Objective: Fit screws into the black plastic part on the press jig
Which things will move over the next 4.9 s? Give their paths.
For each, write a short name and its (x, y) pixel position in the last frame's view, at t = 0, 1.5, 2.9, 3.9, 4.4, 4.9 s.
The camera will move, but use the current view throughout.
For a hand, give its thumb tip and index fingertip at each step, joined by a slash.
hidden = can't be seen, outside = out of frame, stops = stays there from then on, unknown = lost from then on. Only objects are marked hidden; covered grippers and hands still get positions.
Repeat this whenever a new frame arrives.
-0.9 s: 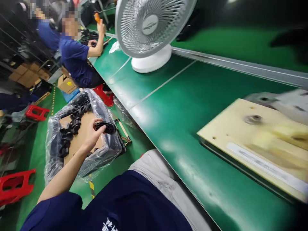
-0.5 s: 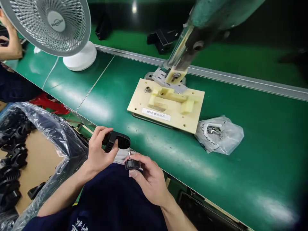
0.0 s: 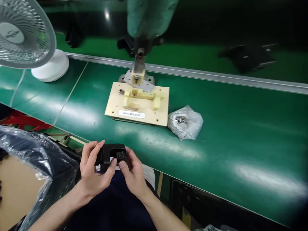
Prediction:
black plastic clamp body: (111, 153) (142, 99) stops
black knob with threaded bolt: (121, 157) (134, 99) stops
small metal screw: hidden hidden (173, 154) (155, 149) (152, 150) (141, 115)
left hand: (110, 156)/(105, 139) (109, 156)/(112, 147) (179, 153)/(168, 159) (154, 149)/(157, 148) (151, 144)/(152, 149) (135, 129)/(141, 127)
right hand: (119, 159)/(119, 146) (184, 113)/(185, 113) (178, 159)/(171, 154) (158, 150)/(157, 152) (156, 149)/(153, 151) (151, 129)/(149, 131)

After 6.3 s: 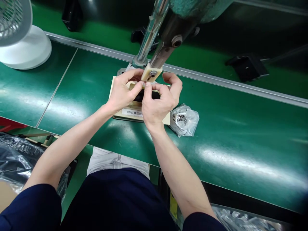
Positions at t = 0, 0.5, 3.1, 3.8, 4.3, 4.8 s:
black plastic clamp body: (141, 96) (141, 96) (141, 96) (149, 152) (152, 166) (150, 164)
black knob with threaded bolt: hidden hidden hidden (139, 156) (147, 175) (145, 170)
left hand: (147, 78)/(147, 74) (147, 80)/(143, 77) (85, 97)/(85, 90) (98, 154)/(103, 138) (118, 155)/(128, 144) (149, 178)/(155, 155)
right hand: (148, 81)/(146, 86) (149, 80)/(149, 87) (163, 108)/(174, 86) (153, 156)/(157, 157) (159, 164)/(167, 167) (154, 168)/(173, 165)

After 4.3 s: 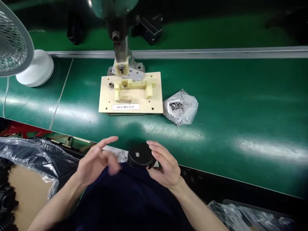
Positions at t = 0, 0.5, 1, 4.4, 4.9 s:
black plastic clamp body: (143, 155) (142, 155) (180, 144) (262, 138) (256, 155)
black knob with threaded bolt: (134, 163) (133, 159) (180, 131) hidden hidden
left hand: (100, 143)/(113, 135) (132, 164)/(137, 143) (105, 136)/(108, 133) unknown
right hand: (148, 153)/(148, 153) (143, 157)/(152, 150) (179, 153)/(187, 137) (240, 136)/(250, 141) (246, 161)/(228, 147)

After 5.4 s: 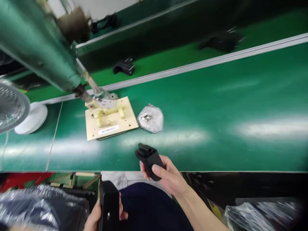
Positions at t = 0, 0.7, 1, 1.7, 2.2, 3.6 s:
black plastic clamp body: (151, 161) (106, 204) (104, 208) (106, 200) (98, 170) (54, 91)
black rectangular plastic housing: (109, 205) (94, 218) (95, 227) (94, 213) (87, 186) (52, 98)
left hand: (103, 199)/(117, 192) (90, 195)/(96, 205) (93, 196)/(99, 214) (91, 196)/(99, 201) (75, 182)/(88, 181) (58, 128)/(60, 124)
right hand: (154, 164)/(144, 166) (111, 201)/(113, 208) (107, 202)/(113, 206) (104, 210)/(110, 205) (94, 207)/(92, 190) (54, 95)/(57, 100)

